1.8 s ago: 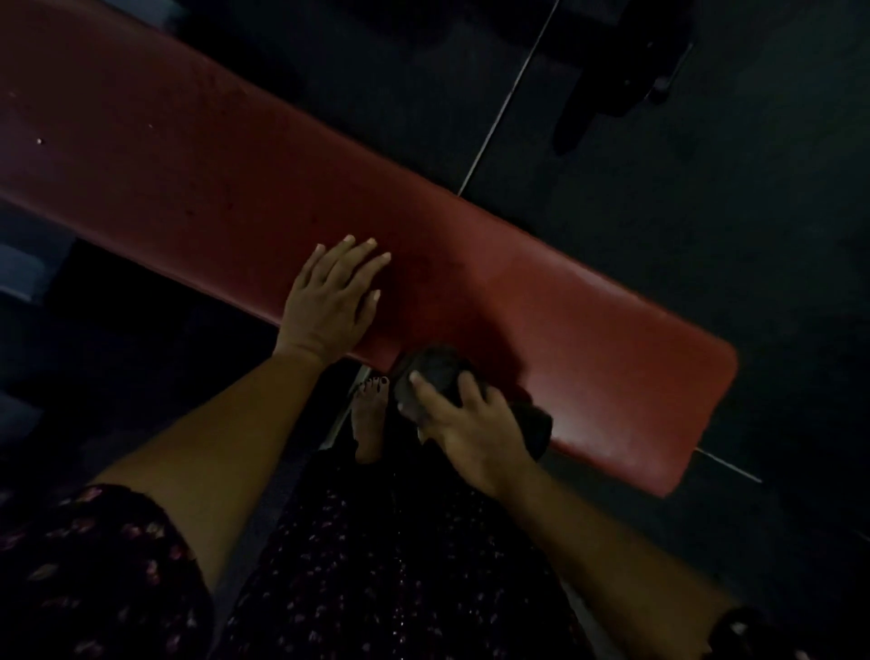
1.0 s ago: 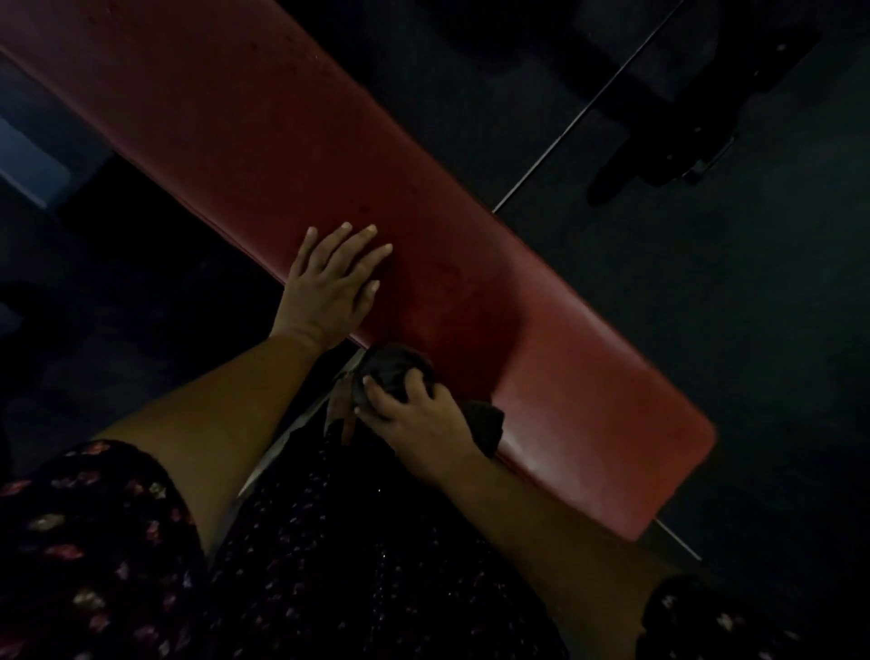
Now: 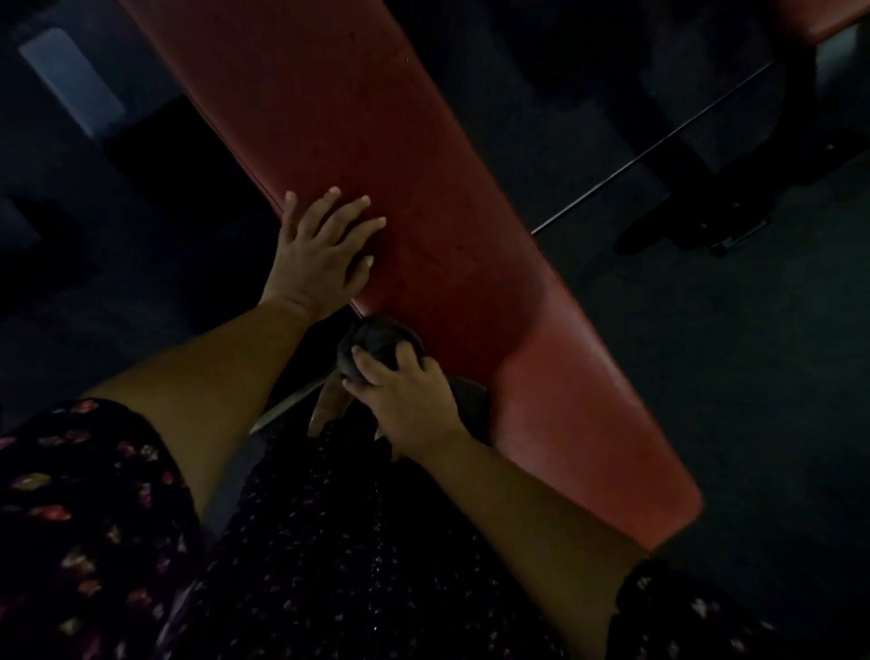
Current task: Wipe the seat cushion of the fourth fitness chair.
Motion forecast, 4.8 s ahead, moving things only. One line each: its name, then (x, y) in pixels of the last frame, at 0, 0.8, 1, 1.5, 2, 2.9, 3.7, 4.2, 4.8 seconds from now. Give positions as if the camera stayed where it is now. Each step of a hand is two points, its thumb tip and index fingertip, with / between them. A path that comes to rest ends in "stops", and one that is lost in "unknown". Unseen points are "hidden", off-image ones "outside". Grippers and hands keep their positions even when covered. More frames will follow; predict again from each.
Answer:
dark gray cleaning cloth: (397, 357) (435, 292) (381, 310) (515, 245) (337, 238) (299, 199) (289, 185) (389, 123) (240, 134)
left hand: (367, 256)/(374, 216) (351, 241)/(359, 196) (343, 220)/(352, 190) (299, 194)/(303, 142) (284, 173)/(283, 119) (258, 91)/(261, 56) (259, 92)/(266, 56) (206, 72)/(210, 16) outside
right hand: (375, 396)/(347, 370) (405, 328)/(378, 288) (356, 351)/(335, 327) (500, 210)/(494, 175) (328, 267)/(299, 239) (273, 236)/(250, 204) (255, 229)/(228, 187) (388, 117)/(366, 71) (208, 162)/(184, 136)

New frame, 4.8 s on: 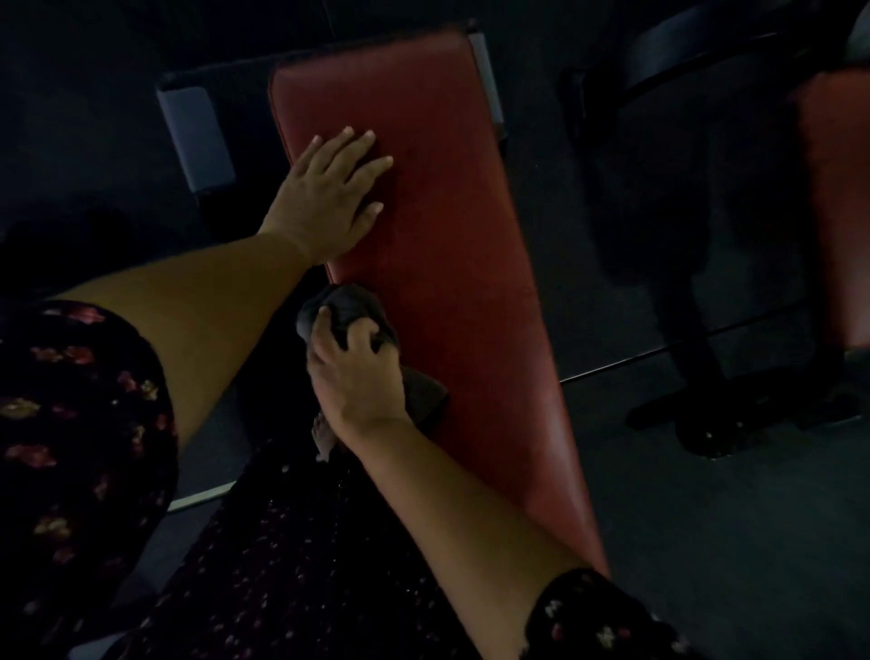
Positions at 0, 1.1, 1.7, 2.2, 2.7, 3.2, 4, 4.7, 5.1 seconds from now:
dark gray cleaning cloth: (367, 340) (379, 263) (442, 214) (446, 198) (381, 176) (499, 145) (309, 67) (376, 5) (453, 27)
left hand: (374, 204)/(378, 155) (367, 154)/(375, 115) (413, 384)/(439, 336) (398, 358)/(419, 291) (398, 353)/(413, 277) (400, 253)/(401, 195) (417, 233)/(418, 206) (401, 155)/(400, 122) (401, 158)/(401, 113)
right hand: (332, 364)/(316, 325) (346, 292)/(319, 256) (431, 242)/(391, 224) (470, 244)/(420, 216) (365, 208)/(321, 178) (502, 183)/(460, 152) (311, 105)/(282, 107) (356, 45)/(331, 33) (426, 20)/(388, 3)

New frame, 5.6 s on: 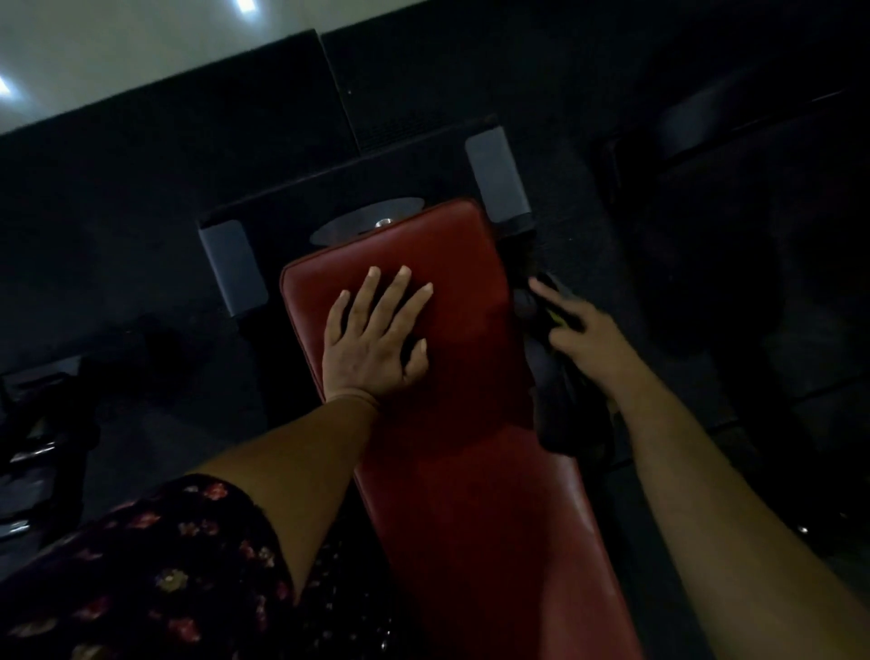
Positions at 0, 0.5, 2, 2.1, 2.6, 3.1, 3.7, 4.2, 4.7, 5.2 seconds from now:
dark gray cleaning cloth: (560, 370) (521, 341) (581, 609) (582, 586) outside outside outside outside outside outside
left hand: (419, 334)/(418, 279) (420, 337)/(417, 281) (452, 366)/(462, 321) (487, 396)/(502, 344) (550, 476)/(583, 451) (551, 475)/(575, 446) (558, 480)/(569, 435) (591, 602)/(609, 547) outside outside
right hand: (549, 342)/(527, 287) (510, 291)/(508, 231) (614, 570)/(635, 514) (606, 543)/(633, 491) (630, 632)/(647, 589) (635, 642)/(643, 585) outside/(671, 644) outside outside outside

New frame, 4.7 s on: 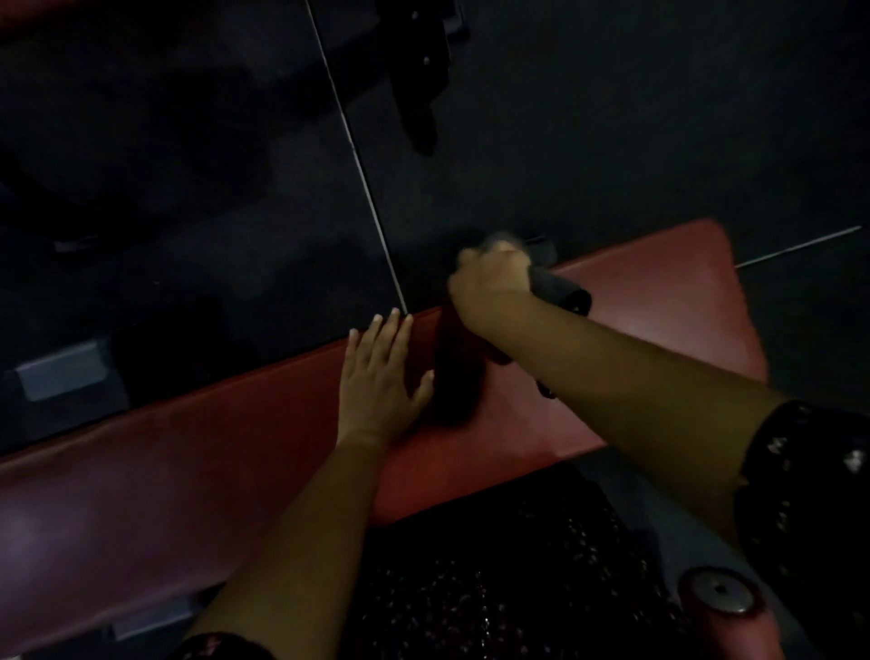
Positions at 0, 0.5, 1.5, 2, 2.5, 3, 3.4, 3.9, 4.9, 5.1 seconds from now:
dark gray cleaning cloth: (530, 286) (688, 250) (746, 292) (761, 357) (742, 441) (591, 458) (525, 490) (482, 502) (389, 573) (436, 552)
left hand: (424, 373)/(401, 323) (535, 339)/(524, 282) (619, 317)/(641, 268) (614, 315)/(634, 268) (619, 325)/(638, 270) (587, 397)/(632, 356) (501, 443)/(547, 420) (450, 474)/(487, 446) (450, 463)/(484, 441) (451, 462)/(482, 442)
right hand: (469, 287)/(465, 271) (635, 241)/(626, 214) (748, 262)/(739, 213) (755, 325)/(748, 277) (760, 418)/(792, 387) (625, 444)/(664, 427) (545, 475)/(609, 458) (495, 495)/(558, 477) (400, 558)/(444, 508) (461, 538)/(507, 506)

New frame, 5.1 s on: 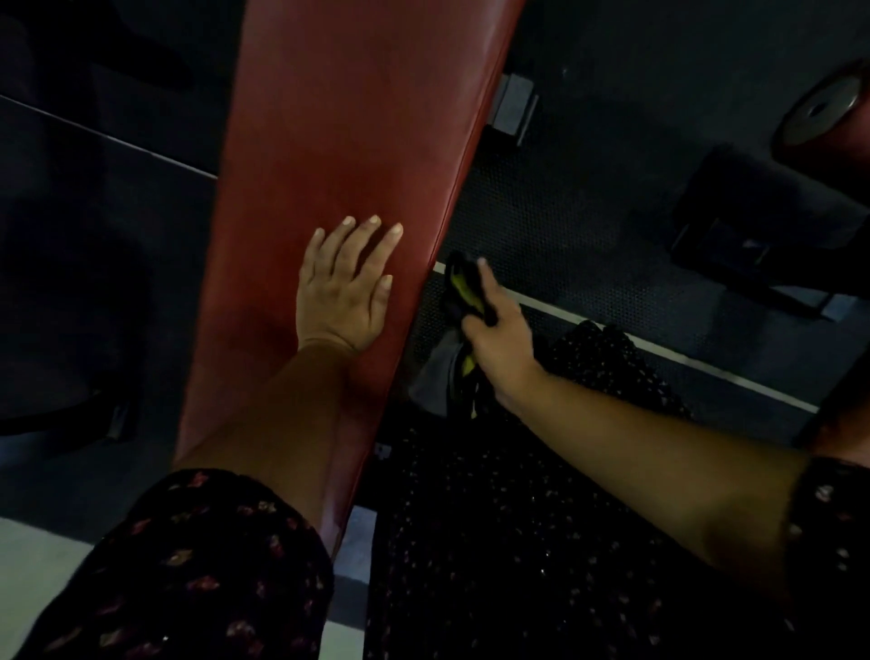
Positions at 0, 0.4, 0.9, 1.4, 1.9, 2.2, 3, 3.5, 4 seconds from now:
dark gray cleaning cloth: (455, 343) (432, 395) (399, 464) (365, 521) (335, 603) (372, 585) (341, 553) (316, 549) (142, 592)
left hand: (381, 267)/(386, 224) (381, 265)/(388, 227) (351, 373)/(348, 337) (305, 489)/(304, 461) (279, 560)/(267, 532) (266, 585)/(252, 559) (221, 608)/(188, 599) (237, 623)/(206, 612) (293, 600)/(256, 619)
right hand: (463, 314)/(478, 250) (432, 367)/(439, 303) (391, 443)/(402, 378) (365, 513)/(376, 454) (325, 599)/(333, 535) (360, 566)/(365, 513) (360, 594)/(343, 590) (361, 596)/(352, 592) (126, 609)/(93, 622)

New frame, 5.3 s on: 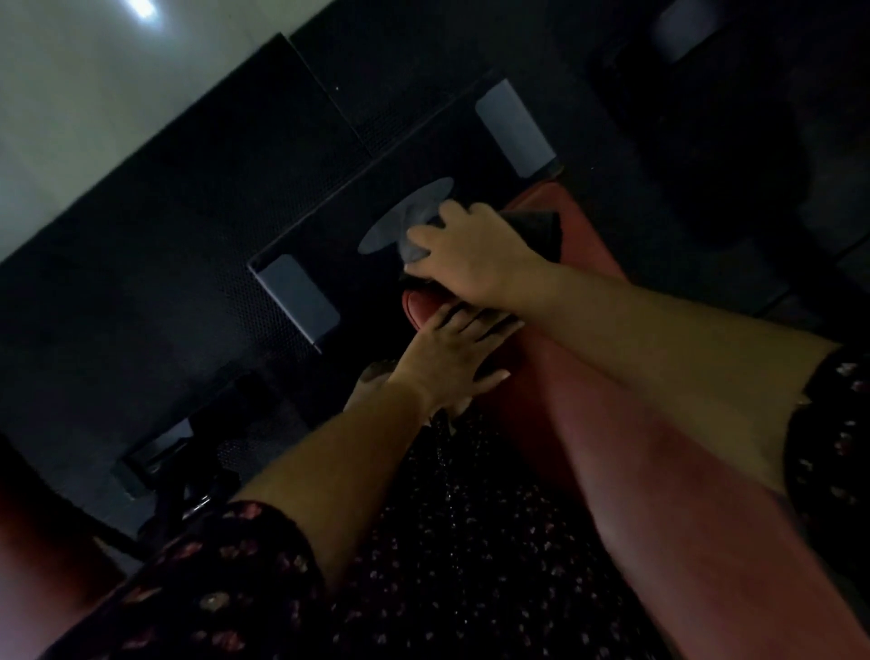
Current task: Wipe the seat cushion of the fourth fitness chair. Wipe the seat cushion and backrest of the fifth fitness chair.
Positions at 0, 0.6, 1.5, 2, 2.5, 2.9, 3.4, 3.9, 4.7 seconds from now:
dark gray cleaning cloth: (483, 238) (551, 222) outside hidden hidden hidden outside outside outside
left hand: (508, 367)/(519, 311) (479, 319)/(463, 237) outside unknown
right hand: (430, 267)/(408, 257) (559, 189)/(561, 152) outside unknown

